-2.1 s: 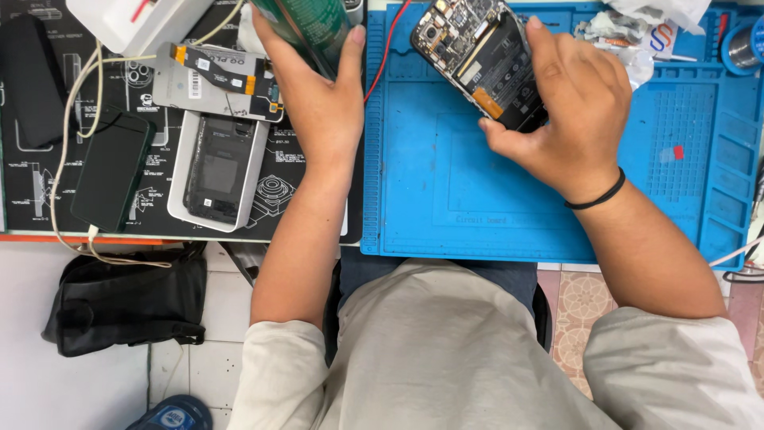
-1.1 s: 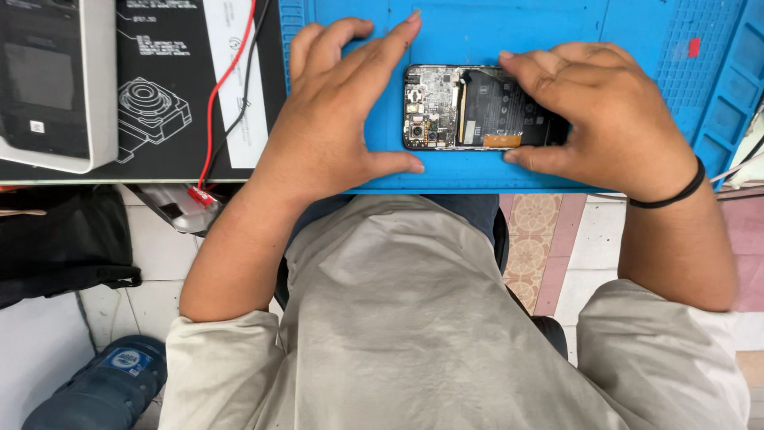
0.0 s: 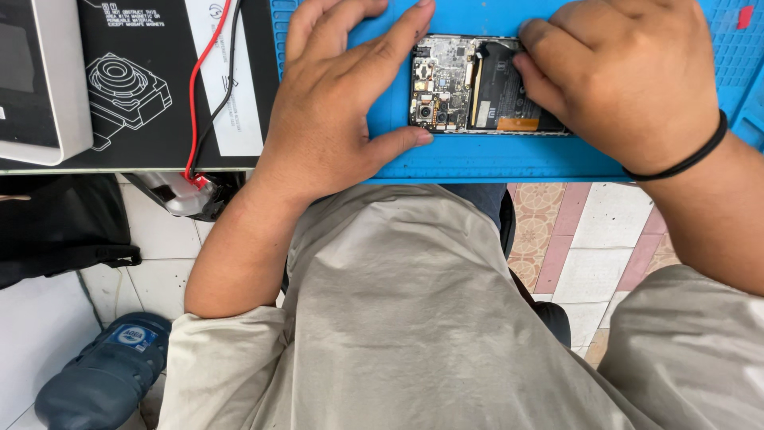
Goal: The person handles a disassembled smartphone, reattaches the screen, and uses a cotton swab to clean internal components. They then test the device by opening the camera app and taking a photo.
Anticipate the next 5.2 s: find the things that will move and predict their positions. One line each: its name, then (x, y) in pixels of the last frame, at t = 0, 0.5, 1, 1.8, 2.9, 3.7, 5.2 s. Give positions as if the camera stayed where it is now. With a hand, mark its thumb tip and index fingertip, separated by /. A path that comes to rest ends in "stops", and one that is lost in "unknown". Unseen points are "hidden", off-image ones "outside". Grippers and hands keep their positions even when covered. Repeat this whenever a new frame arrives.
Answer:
smartphone with exposed internals: (492, 86) (475, 92) (485, 89) (561, 25) (467, 69) (487, 91) (497, 106)
left hand: (418, 139)/(423, 13) (418, 142)/(417, 15) (422, 143)/(418, 11) (427, 136)/(329, 8) (473, 95)/(489, 73) (472, 127)/(500, 99) (481, 143)/(504, 124)
right hand: (533, 71)/(544, 49) (471, 130)/(462, 98) (495, 145)/(503, 48) (515, 113)/(619, 4) (522, 91)/(531, 82) (517, 105)/(531, 69) (533, 103)/(533, 60)

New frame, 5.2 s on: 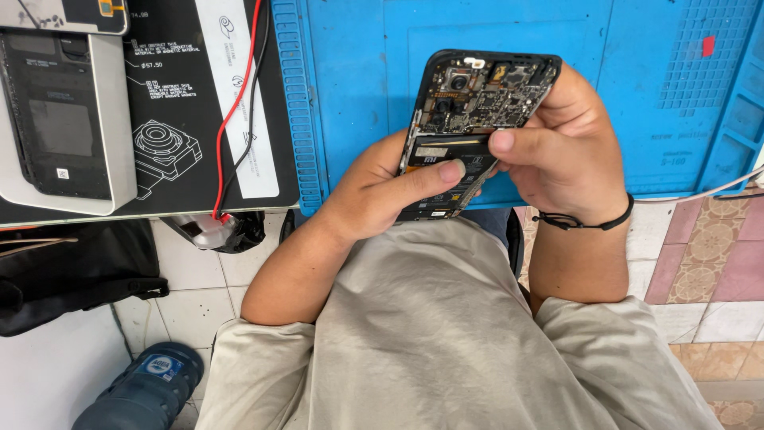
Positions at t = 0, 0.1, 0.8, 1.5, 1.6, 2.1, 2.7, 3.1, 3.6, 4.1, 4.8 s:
smartphone with exposed internals: (467, 135) (466, 134) (465, 129) (494, 119) (500, 115) (507, 105) (506, 97) stops
left hand: (454, 169)/(476, 149) (452, 170)/(476, 150) (455, 164)/(479, 141) (485, 241)/(483, 94) (490, 242)/(489, 95) (509, 239)/(506, 91) (509, 230)/(505, 92) (510, 231)/(507, 92) (510, 231)/(512, 93) stops
right hand: (497, 132)/(495, 95) (497, 131)/(495, 94) (500, 119)/(492, 85) (491, 174)/(525, 106) (495, 177)/(525, 108) (515, 149)/(549, 97) (516, 139)/(549, 102) (518, 140)/(550, 96) (518, 141)/(548, 104) stops

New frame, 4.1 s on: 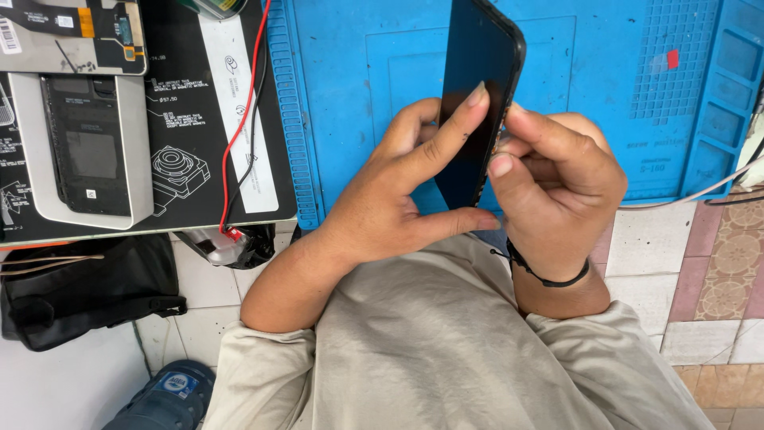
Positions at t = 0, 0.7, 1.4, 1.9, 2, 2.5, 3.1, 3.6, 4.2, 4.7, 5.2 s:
smartphone with exposed internals: (477, 107) (479, 108) (478, 108) (477, 107) (477, 107) (477, 107) (478, 107) (484, 105) (480, 96) (483, 87) (490, 73)
left hand: (492, 238)/(474, 111) (494, 240)/(479, 113) (494, 238)/(476, 113) (493, 238)/(475, 111) (494, 237)/(475, 113) (494, 238)/(476, 113) (496, 236)/(483, 108) (493, 228)/(476, 114) (498, 228)/(437, 151) (496, 225)/(444, 138) (497, 207)/(409, 71)
right hand: (496, 154)/(518, 122) (494, 157)/(519, 119) (495, 156)/(520, 117) (493, 155)/(518, 117) (493, 155)/(518, 117) (495, 153)/(517, 117) (495, 152)/(519, 119) (514, 144)/(538, 108) (539, 139)/(565, 96) (544, 131)/(569, 82) (520, 132)/(577, 45)

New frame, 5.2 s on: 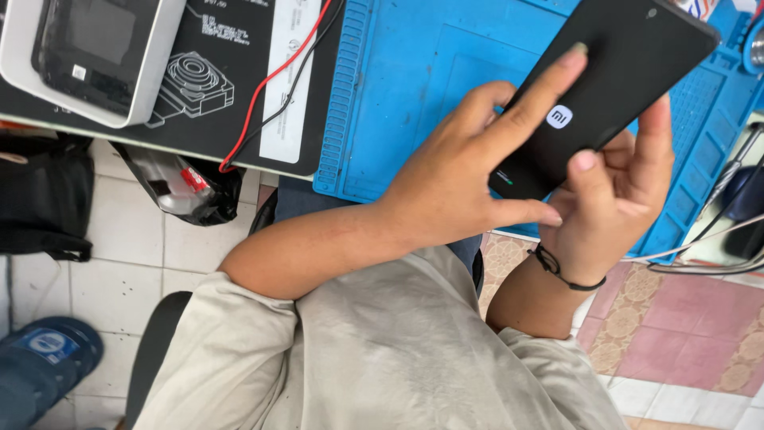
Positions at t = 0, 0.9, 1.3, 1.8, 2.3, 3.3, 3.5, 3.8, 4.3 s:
smartphone with exposed internals: (591, 90) (519, 56) (506, 63) (518, 78) (535, 79) (526, 74) (533, 93) (511, 110) (517, 117)
left hand: (560, 207)/(566, 55) (505, 118)/(521, 98) (492, 108)/(503, 94) (497, 118)/(507, 109) (503, 140)/(513, 129) (523, 143)/(534, 82) (501, 139)/(532, 111) (479, 147)/(502, 122) (481, 155)/(503, 137)
right hand: (581, 152)/(648, 94) (583, 177)/(585, 152) (567, 192)/(560, 175) (525, 152)/(533, 122) (518, 172)/(534, 141) (468, 200)/(516, 154) (531, 170)/(558, 148) (526, 156)/(529, 136) (530, 163)/(526, 148)

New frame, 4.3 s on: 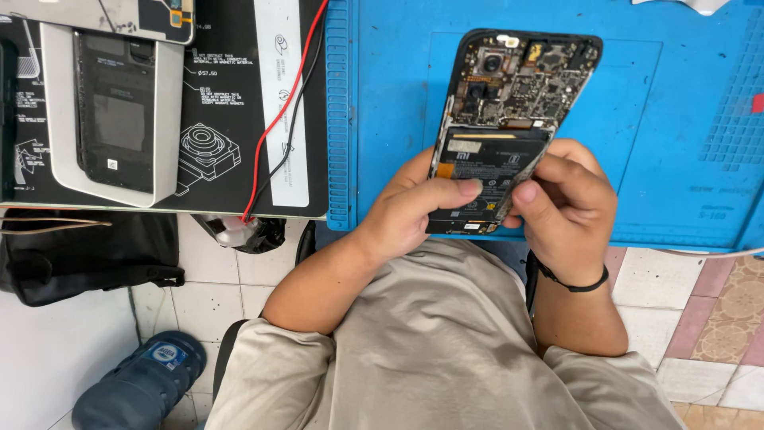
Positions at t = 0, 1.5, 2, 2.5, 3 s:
smartphone with exposed internals: (504, 136) (506, 95) (501, 110) (504, 115) (511, 91)
left hand: (467, 185)/(493, 157) (476, 123)/(458, 69) (485, 148)/(476, 102) (481, 156)/(472, 113) (483, 152)/(475, 114)
right hand: (525, 185)/(520, 166) (560, 113)/(551, 96) (540, 127)/(566, 133) (550, 164)/(556, 152) (441, 365)/(423, 321)

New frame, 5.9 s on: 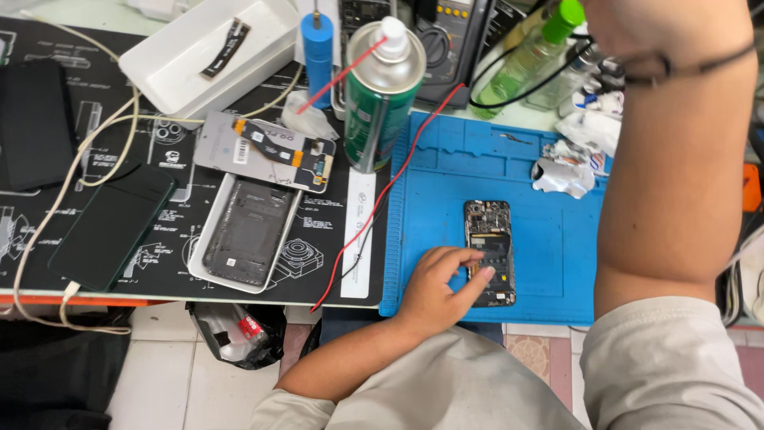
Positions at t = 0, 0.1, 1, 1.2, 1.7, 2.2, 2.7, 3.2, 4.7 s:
white cotton swab: hidden hidden (608, 289) (605, 294) (591, 308) (577, 290) (538, 246) (501, 223) (497, 223)
left hand: (487, 274)/(480, 257) (488, 273)/(481, 259) (577, 313)/(568, 288) (579, 317)/(569, 292) (543, 313)/(533, 286) (505, 286)/(486, 243) (495, 293)/(473, 237) (490, 285)/(474, 238) (491, 281)/(466, 227)

